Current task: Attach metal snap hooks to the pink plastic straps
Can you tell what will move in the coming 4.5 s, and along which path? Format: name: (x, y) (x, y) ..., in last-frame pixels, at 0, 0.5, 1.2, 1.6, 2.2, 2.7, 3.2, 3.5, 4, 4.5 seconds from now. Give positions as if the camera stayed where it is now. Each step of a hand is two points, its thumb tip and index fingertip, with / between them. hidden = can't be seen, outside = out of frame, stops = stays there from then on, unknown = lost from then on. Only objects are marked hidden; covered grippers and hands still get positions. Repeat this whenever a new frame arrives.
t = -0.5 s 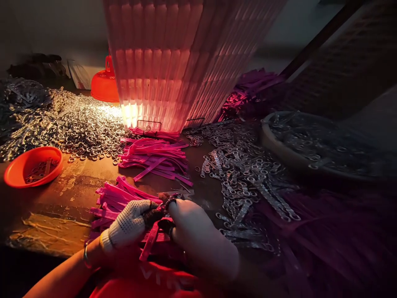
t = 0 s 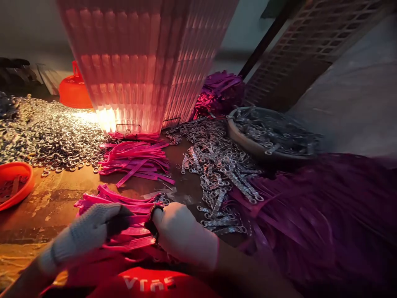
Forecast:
pink plastic strap: hidden hidden hidden hidden hidden hidden hidden hidden (139, 185) (122, 218)
metal snap hook: hidden (113, 207) (136, 216) (136, 214) (137, 212) (157, 202) hidden hidden hidden hidden
left hand: (129, 224)/(128, 230) (121, 190)/(127, 191) (123, 184)/(140, 186) unknown
right hand: (157, 225)/(157, 222) (202, 185)/(200, 184) (160, 207)/(149, 198) (145, 212)/(137, 203) (149, 218)/(142, 214) (157, 189)/(155, 195) (177, 196)/(170, 194) (162, 190)/(155, 187) (152, 186)/(153, 191) (151, 232)/(147, 240)

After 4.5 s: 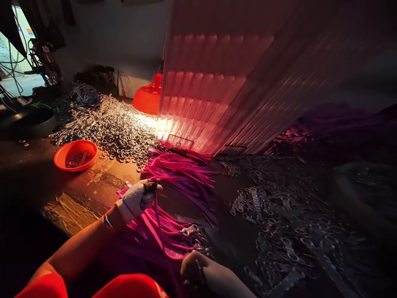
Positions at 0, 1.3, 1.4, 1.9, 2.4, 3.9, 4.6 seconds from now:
pink plastic strap: (158, 222) (178, 247) (176, 245) (174, 249) hidden hidden hidden
metal snap hook: hidden hidden hidden hidden hidden (176, 232) (182, 221)
left hand: (158, 184)/(160, 186) (180, 234)/(185, 239) (184, 232)/(186, 237) (179, 237)/(183, 247) (162, 212)/(161, 206) (179, 229)/(179, 215) (187, 213)/(187, 199)
right hand: (184, 254)/(177, 259) (198, 243)/(188, 236) (200, 246)/(188, 228) (191, 252)/(190, 249) (240, 251)/(231, 237) (186, 231)/(179, 215) (184, 231)/(185, 230)

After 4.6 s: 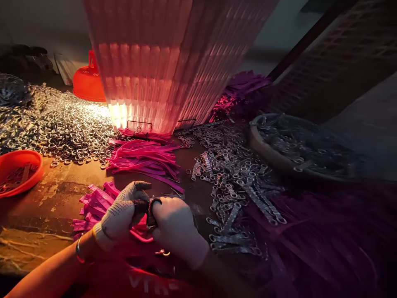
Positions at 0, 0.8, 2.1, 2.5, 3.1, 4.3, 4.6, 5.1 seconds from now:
metal snap hook: (149, 210) (166, 205) hidden hidden hidden hidden hidden hidden
metal snap hook: hidden hidden hidden hidden (144, 210) (141, 237) (151, 216) (151, 201)
left hand: (150, 202)/(149, 188) (176, 188)/(174, 194) (139, 228)/(145, 227) (132, 212)/(133, 202) (142, 210)/(139, 189) (151, 225)/(153, 220) (149, 221)/(150, 208) (147, 188)/(148, 186)
right hand: (153, 219)/(154, 217) (196, 210)/(183, 194) (154, 234)/(155, 229) (215, 209)/(213, 206) (205, 211)/(198, 208) (153, 225)/(148, 228) (158, 230)/(159, 230) (154, 203)/(156, 209)

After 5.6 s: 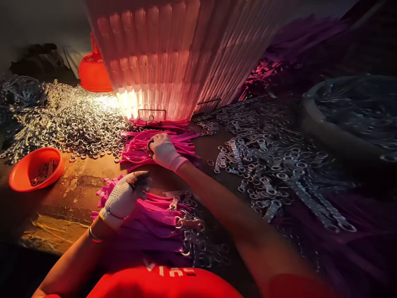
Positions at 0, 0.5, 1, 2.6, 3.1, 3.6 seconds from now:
pink plastic strap: (148, 151) (140, 203) (150, 227) hidden hidden hidden
left hand: (143, 177)/(147, 175) (130, 170)/(131, 170) (154, 203)/(150, 217) unknown
right hand: (151, 153)/(150, 151) (157, 223)/(153, 225) (175, 214)/(168, 219) (274, 224)/(271, 219) (265, 220)/(258, 212) (225, 145)/(231, 141)

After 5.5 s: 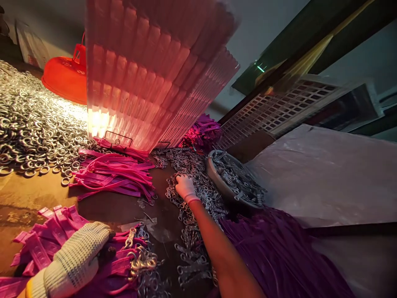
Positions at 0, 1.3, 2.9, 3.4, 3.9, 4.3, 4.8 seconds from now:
flat metal strip with hook: hidden (164, 188) outside hidden hidden hidden hidden
left hand: (96, 249)/(105, 234) (100, 238)/(110, 224) outside outside outside outside unknown
right hand: (173, 182)/(175, 178) (165, 186)/(161, 181) unknown

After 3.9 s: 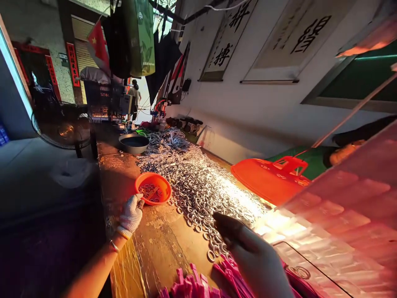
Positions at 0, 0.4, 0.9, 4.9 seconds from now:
orange plastic bowl: (153, 189) (152, 187) (162, 184) (162, 184)

